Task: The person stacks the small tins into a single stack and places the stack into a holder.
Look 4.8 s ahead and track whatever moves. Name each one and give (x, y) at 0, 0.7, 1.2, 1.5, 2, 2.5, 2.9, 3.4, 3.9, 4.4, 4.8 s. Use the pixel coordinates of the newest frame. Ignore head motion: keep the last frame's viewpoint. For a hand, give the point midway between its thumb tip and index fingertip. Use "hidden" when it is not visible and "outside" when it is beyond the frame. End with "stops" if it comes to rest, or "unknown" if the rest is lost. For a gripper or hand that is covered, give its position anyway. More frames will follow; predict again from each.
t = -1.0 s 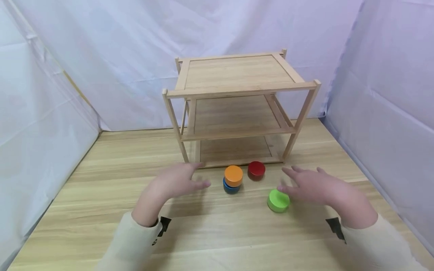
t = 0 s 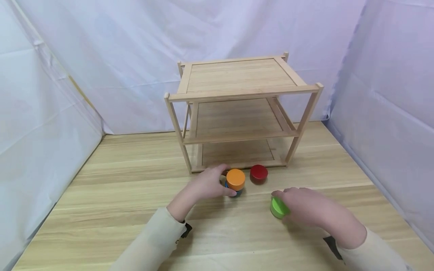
green tin: (279, 207) (268, 185) (253, 160) (247, 157) (239, 166) (237, 171) (237, 173) stops
left hand: (235, 182) (235, 186) stops
right hand: (280, 212) (268, 186) (252, 163) (244, 161) (236, 170) (235, 172) (236, 174) (236, 176) (245, 168) (265, 146) (266, 161)

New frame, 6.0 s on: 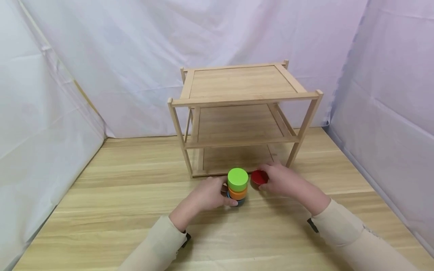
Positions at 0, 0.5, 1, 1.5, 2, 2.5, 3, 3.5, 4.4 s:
red tin: (259, 178) (260, 178) (260, 176) (260, 168) (260, 162) (254, 164) (249, 171) (247, 173) (247, 174)
right hand: (261, 181) (262, 181) (260, 180) (261, 171) (260, 164) (254, 166) (249, 173) (247, 176) (248, 176)

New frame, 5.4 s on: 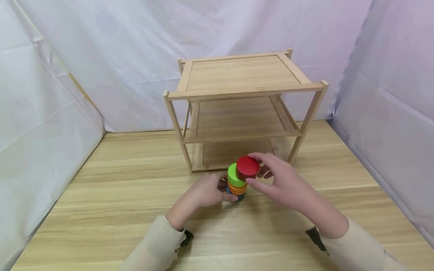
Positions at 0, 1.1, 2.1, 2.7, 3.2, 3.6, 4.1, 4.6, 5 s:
red tin: (248, 169) (247, 168) (241, 172) (230, 175) (231, 174) (239, 172) (237, 176) stops
right hand: (248, 171) (248, 171) (243, 175) (239, 177) (237, 176) (242, 176) (240, 182) stops

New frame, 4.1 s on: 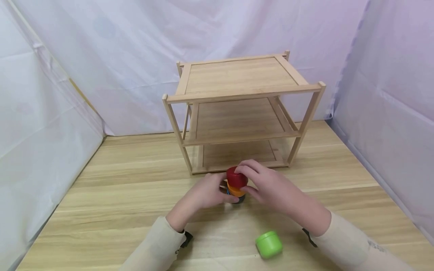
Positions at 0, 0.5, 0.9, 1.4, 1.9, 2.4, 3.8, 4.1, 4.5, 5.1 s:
green tin: (269, 245) (269, 245) (269, 245) (269, 245) (269, 245) (262, 239) (252, 186) (249, 168) (237, 167) (236, 170)
right hand: (240, 184) (239, 187) (241, 187) (247, 182) (259, 230) (269, 248) (254, 191) (251, 173) (238, 168) (236, 170)

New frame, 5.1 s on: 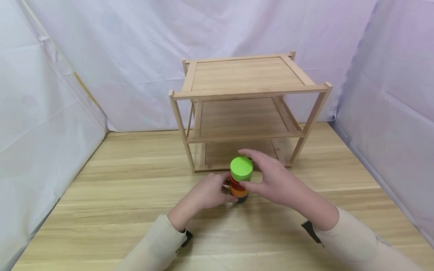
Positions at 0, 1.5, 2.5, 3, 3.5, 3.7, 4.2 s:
green tin: (241, 169) (241, 170) (242, 174) (244, 170) (247, 168) (248, 166) (250, 150)
red tin: (236, 184) (236, 184) (238, 188) (240, 186) (247, 189) (250, 190) (257, 183)
orange tin: (239, 193) (239, 193) (239, 196) (239, 194) (243, 194) (245, 194) (247, 185)
right hand: (240, 169) (245, 194) (244, 201) (244, 198) (248, 198) (249, 199) (251, 192)

